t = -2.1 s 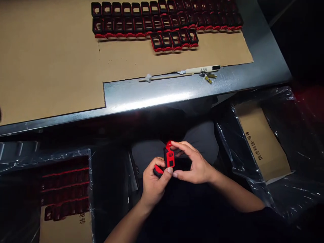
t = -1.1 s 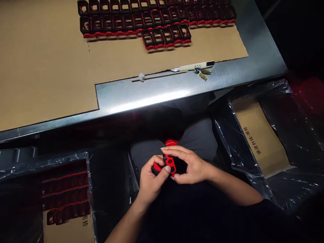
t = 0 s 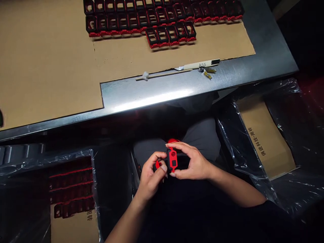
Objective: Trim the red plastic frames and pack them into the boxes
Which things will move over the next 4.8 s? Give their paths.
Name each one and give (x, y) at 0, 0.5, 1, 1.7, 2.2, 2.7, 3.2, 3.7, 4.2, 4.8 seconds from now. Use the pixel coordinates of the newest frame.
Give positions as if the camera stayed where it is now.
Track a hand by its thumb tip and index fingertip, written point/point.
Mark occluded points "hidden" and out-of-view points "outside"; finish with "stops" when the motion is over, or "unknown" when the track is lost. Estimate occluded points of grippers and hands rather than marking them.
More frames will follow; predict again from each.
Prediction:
red and black plastic frame: (172, 160) (173, 161) (171, 158) (174, 158) (174, 163) (176, 162) (177, 162) (177, 164) (177, 166) (178, 168)
red and black plastic frame: (158, 165) (161, 170) (163, 167) (164, 168) (165, 171) (166, 172) (167, 173) (167, 175) (167, 177) (169, 178)
left hand: (166, 165)/(165, 158) (174, 170)/(168, 154) (174, 166)/(166, 148) (174, 168)/(167, 148) (173, 171)/(170, 151) (175, 171)/(173, 151) (175, 172)/(175, 152) (175, 173)/(176, 152) (175, 176)/(178, 155) (175, 177)/(180, 155)
right hand: (173, 172)/(166, 146) (173, 171)/(168, 148) (173, 173)/(165, 145) (175, 170)/(167, 146) (175, 166)/(176, 167) (175, 168)/(179, 167) (176, 168)/(178, 169) (176, 169)/(178, 170) (178, 171)/(180, 174) (177, 174)/(182, 176)

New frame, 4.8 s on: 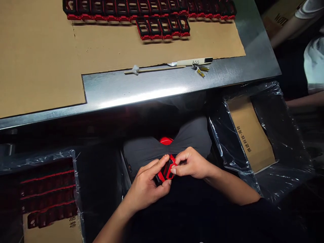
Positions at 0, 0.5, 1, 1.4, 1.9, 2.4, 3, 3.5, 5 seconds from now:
red and black plastic frame: (170, 167) (169, 168) (169, 168) (169, 168) (170, 169) (170, 168) (170, 164) (171, 163) (165, 161)
red and black plastic frame: (160, 178) (159, 178) (159, 179) (160, 178) (160, 178) (161, 176) (160, 174) (163, 171) (154, 169)
left hand: (166, 177)/(172, 154) (166, 177)/(172, 155) (165, 177)/(171, 155) (166, 177)/(170, 155) (167, 178)/(172, 154) (168, 176)/(171, 153) (169, 174)/(170, 152) (172, 171)/(168, 152) (170, 172)/(160, 151)
right hand: (169, 174)/(173, 176) (170, 174)/(174, 176) (171, 173)/(173, 175) (170, 174)/(173, 175) (172, 171)/(174, 175) (171, 171)/(175, 173) (169, 171)/(174, 168) (167, 155)/(175, 167) (175, 170)/(168, 160)

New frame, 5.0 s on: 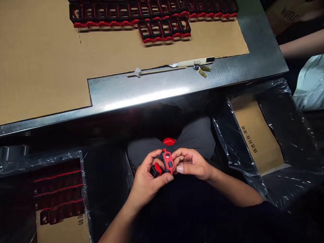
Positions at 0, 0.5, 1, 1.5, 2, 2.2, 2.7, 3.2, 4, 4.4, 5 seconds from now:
red and black plastic frame: (168, 162) (169, 161) (169, 161) (172, 157) (172, 157) (171, 154) (170, 157) (167, 160) (170, 159) (172, 160) (173, 161)
red and black plastic frame: (157, 169) (157, 170) (159, 170) (158, 168) (155, 166) (153, 163) (157, 167) (155, 169) (161, 167) (162, 168) (163, 172)
left hand: (173, 173)/(163, 152) (172, 172)/(162, 150) (172, 171)/(164, 151) (169, 168)/(165, 151) (166, 163)/(164, 158) (160, 160)/(162, 158) (174, 170)/(165, 146) (172, 171)/(163, 145) (174, 168)/(166, 144) (173, 168)/(167, 145) (167, 164)/(157, 163)
right hand: (178, 171)/(171, 161) (177, 167)/(170, 160) (177, 154)/(169, 158) (174, 158)/(172, 156) (175, 159)/(173, 158) (174, 163)/(172, 162) (174, 166)/(169, 167) (174, 164)/(168, 165) (175, 158)/(170, 154) (177, 153)/(171, 160) (173, 171)/(171, 161)

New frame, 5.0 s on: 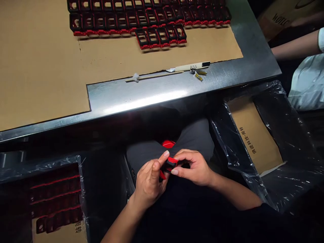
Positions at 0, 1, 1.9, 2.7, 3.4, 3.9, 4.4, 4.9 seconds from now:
red and black plastic frame: (171, 164) (169, 164) (157, 165) (150, 174) (158, 174) (159, 173) (151, 173) (127, 186)
red and black plastic frame: (162, 175) (164, 174) (150, 170) (157, 177) (158, 179) (157, 178) (150, 174) (140, 182)
metal nail clipper: (198, 74) (198, 74) (198, 74) (180, 173) (181, 172) (181, 173) (173, 165) (191, 81)
left hand: (165, 167)/(155, 167) (175, 171)/(154, 153) (164, 171)/(156, 148) (167, 177)/(164, 152) (169, 176)/(165, 154) (173, 180)/(165, 155) (168, 182)/(157, 155) (158, 185)/(135, 158)
right hand: (172, 174)/(169, 164) (176, 158)/(168, 160) (178, 140)/(175, 135) (182, 178)/(178, 173) (179, 182)/(178, 179) (179, 182)/(177, 179) (177, 170)/(176, 168) (190, 91)/(191, 88)

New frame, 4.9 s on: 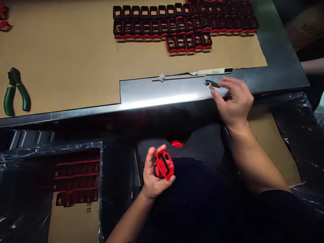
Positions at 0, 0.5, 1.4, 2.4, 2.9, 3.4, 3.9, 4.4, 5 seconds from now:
red and black plastic frame: (165, 165) (178, 162) (176, 161) (180, 158) (287, 125) (254, 115) (248, 115) stops
red and black plastic frame: (158, 171) (167, 171) (168, 169) (170, 165) (176, 150) (179, 152) (183, 154) (180, 155) (180, 158)
left hand: (173, 177)/(155, 150) (179, 172)/(167, 155) (181, 181)/(168, 151) (184, 172)/(173, 147) (184, 148)/(177, 140) unknown
right hand: (211, 94)/(213, 91) (180, 165)/(172, 160) (179, 164)/(176, 166) (180, 162)/(177, 160) (269, 123)/(272, 122) (251, 116)/(254, 113) (177, 167)/(180, 165) (177, 169)/(179, 170) (187, 168)/(181, 163)

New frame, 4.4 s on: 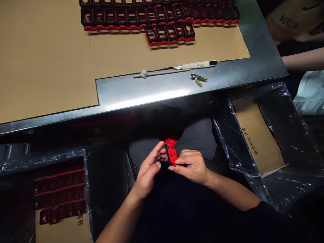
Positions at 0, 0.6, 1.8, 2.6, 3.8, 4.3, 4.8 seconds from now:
red and black plastic frame: (171, 155) (171, 158) (172, 160) (173, 163) (176, 164) (176, 163) (173, 159)
left hand: (161, 161)/(164, 142) (173, 166)/(169, 145) (176, 170)/(168, 146) (175, 172)/(170, 148) (176, 173)/(160, 147) (176, 171)/(158, 149) (175, 176)/(171, 149)
right hand: (168, 170)/(170, 170) (178, 167)/(172, 163) (176, 171)/(175, 173) (177, 170)/(173, 172) (181, 156)/(176, 159) (179, 163)/(178, 162) (173, 174)/(169, 172)

